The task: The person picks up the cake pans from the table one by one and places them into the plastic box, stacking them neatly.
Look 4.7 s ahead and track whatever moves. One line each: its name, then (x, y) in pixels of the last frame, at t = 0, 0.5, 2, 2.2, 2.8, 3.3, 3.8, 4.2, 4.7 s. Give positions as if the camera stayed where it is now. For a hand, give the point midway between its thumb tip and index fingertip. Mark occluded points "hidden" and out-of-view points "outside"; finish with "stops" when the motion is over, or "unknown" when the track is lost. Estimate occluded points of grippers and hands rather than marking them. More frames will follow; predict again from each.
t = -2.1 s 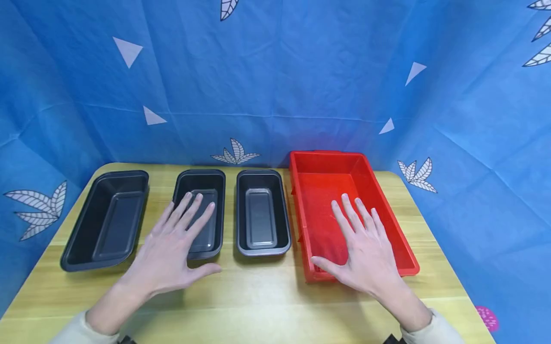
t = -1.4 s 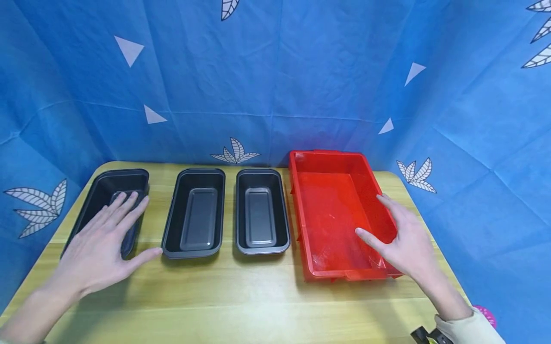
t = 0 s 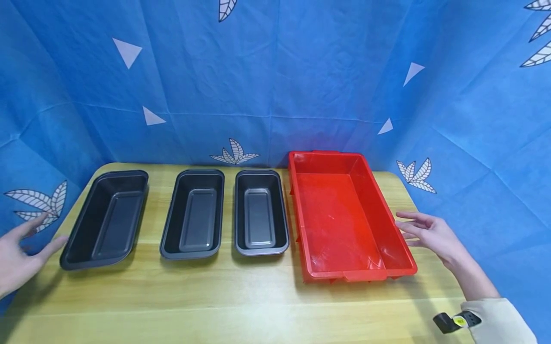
dark gray loaf pan: (108, 219) (108, 219) (108, 219) (109, 220) (108, 216) (109, 212) (129, 210) (157, 204) (193, 199)
left hand: (56, 223) (59, 218) (85, 215) (85, 216) (85, 213) (83, 208) (106, 204) (139, 200) (174, 196)

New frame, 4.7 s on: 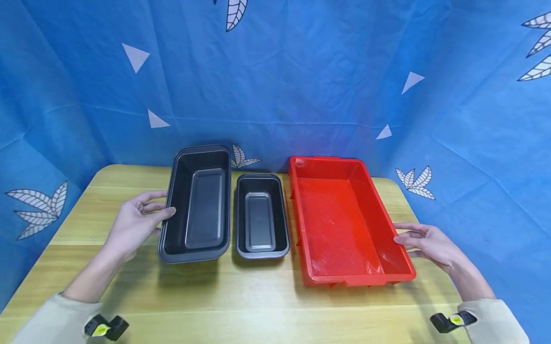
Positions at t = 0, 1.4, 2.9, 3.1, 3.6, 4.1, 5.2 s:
dark gray loaf pan: (197, 203) (293, 199) (344, 199) (350, 200) (357, 204) (358, 207) (355, 219)
left hand: (177, 198) (269, 197) (321, 196) (326, 196) (334, 201) (337, 203) (337, 212)

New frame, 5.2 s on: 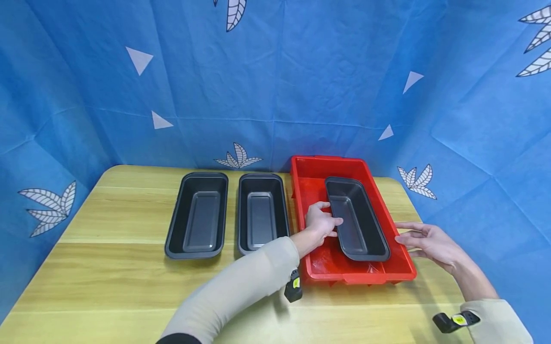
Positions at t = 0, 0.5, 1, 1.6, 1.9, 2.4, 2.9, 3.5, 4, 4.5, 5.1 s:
left hand: (337, 210) (334, 208) (309, 197) (254, 190) (225, 186) (187, 187) (171, 195) (180, 203) (182, 205) (181, 205) (176, 204)

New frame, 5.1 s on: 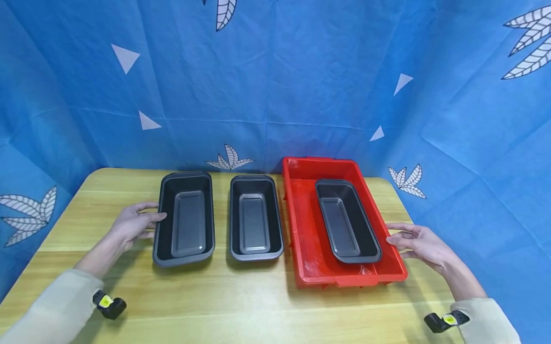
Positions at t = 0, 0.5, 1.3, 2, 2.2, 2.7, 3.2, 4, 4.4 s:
dark gray loaf pan: (184, 218) (184, 209) (205, 200) (245, 198) (256, 197) (279, 197) (297, 194) (331, 197) (340, 202)
left hand: (167, 208) (163, 200) (186, 193) (223, 193) (234, 192) (255, 189) (274, 186) (306, 187) (315, 191)

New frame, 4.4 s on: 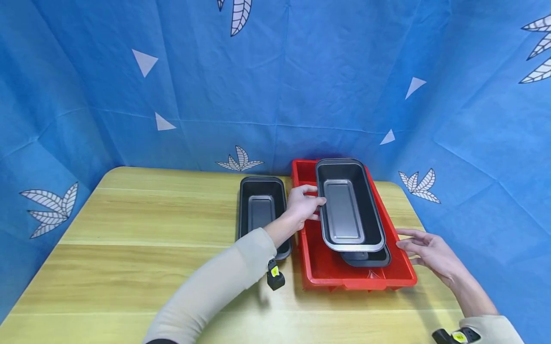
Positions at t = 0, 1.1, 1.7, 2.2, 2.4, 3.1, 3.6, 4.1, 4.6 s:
dark gray loaf pan: (349, 204) (360, 213) (360, 219) (359, 220) stops
left hand: (324, 193) (336, 201) (339, 205) (339, 206) (338, 207) (335, 208) (323, 203) (298, 197) (265, 193)

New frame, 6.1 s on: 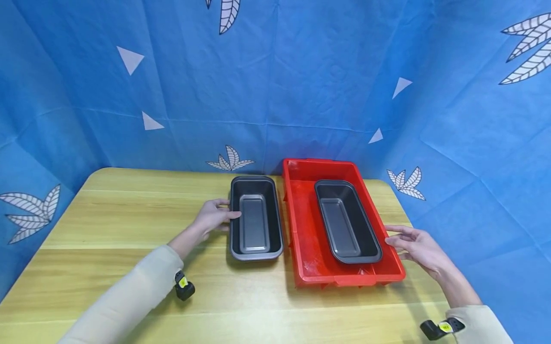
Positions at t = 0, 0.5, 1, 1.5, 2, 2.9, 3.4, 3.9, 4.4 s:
dark gray loaf pan: (255, 217) (256, 217) (255, 217) (253, 213) (253, 206) (273, 199) (290, 198) (308, 198) (321, 201)
left hand: (239, 208) (239, 209) (238, 208) (234, 203) (235, 197) (254, 192) (270, 190) (285, 189) (297, 191)

